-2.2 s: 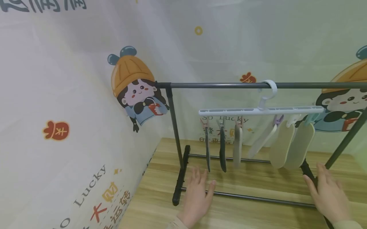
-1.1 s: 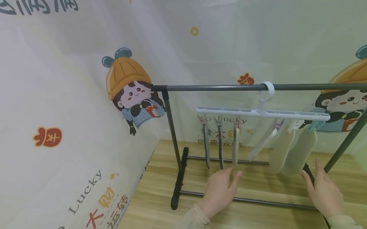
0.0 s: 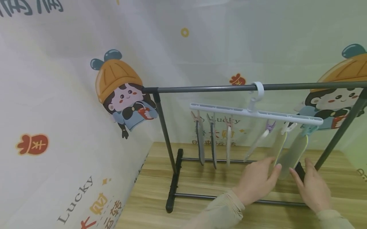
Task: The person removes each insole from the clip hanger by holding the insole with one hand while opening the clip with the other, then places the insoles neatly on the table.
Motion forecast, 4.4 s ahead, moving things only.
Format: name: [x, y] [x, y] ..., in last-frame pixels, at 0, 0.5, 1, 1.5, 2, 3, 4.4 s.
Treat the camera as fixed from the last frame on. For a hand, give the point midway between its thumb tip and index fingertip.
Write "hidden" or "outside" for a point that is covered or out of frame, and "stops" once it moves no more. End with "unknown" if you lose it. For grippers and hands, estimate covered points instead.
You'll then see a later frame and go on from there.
pale green insole: [294, 155] [294, 155] [303, 157] [305, 157] [306, 160] [299, 179] [297, 185]
left hand: [268, 158] [280, 152] [291, 145] [293, 142] [294, 141] [307, 145] [298, 152]
right hand: [287, 159] [288, 161] [283, 169] [284, 175] [284, 179] [279, 183] [282, 185]

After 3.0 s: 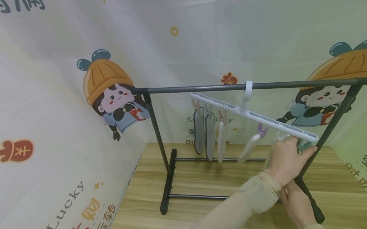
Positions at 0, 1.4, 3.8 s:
left hand: [297, 143] [289, 150] [280, 146]

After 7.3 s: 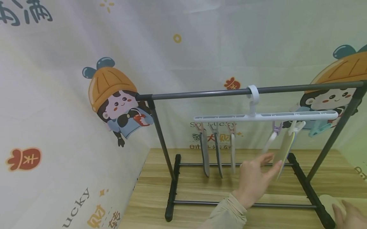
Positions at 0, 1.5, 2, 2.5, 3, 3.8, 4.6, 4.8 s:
pale green insole: [286, 153] [286, 153] [286, 153] [286, 153] [286, 147] [287, 155] [288, 166] [286, 168]
left hand: [267, 155] [266, 150] [268, 147] [269, 146] [270, 144] [274, 143] [283, 139] [284, 138]

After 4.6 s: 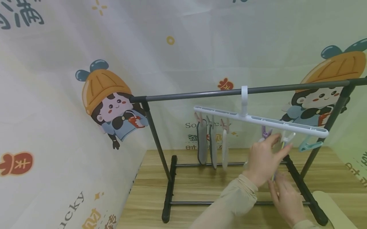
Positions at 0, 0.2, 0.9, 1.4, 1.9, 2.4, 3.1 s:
pale green insole: [278, 163] [276, 165] [273, 172] [273, 172] [274, 176] [276, 189] [276, 191]
left hand: [275, 138] [276, 136] [277, 138] [273, 141] [273, 138] [273, 143] [277, 146]
right hand: [260, 172] [259, 173] [258, 176] [257, 175] [265, 179] [269, 184] [271, 187]

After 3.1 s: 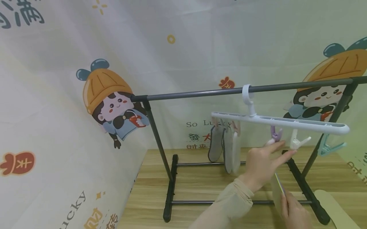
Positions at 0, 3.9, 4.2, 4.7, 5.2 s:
pale green insole: [278, 191] [326, 202] [333, 209] stops
left hand: [279, 145] [233, 148] [234, 147] [236, 146] [239, 141]
right hand: [272, 186] [309, 189] [293, 182] [272, 170] [253, 160]

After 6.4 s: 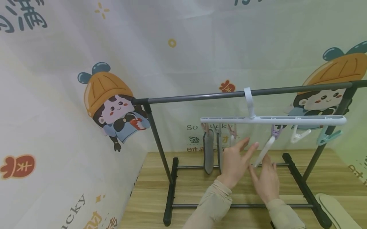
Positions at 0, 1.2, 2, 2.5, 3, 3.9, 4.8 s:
white insole: [264, 152] [264, 159] [260, 168] [260, 169] [263, 166] [268, 175] [272, 176]
left hand: [244, 139] [261, 131] [267, 132] [262, 136] [259, 135] [260, 138] [254, 139]
right hand: [247, 155] [249, 162] [248, 166] [249, 165] [253, 167] [263, 177] [269, 177]

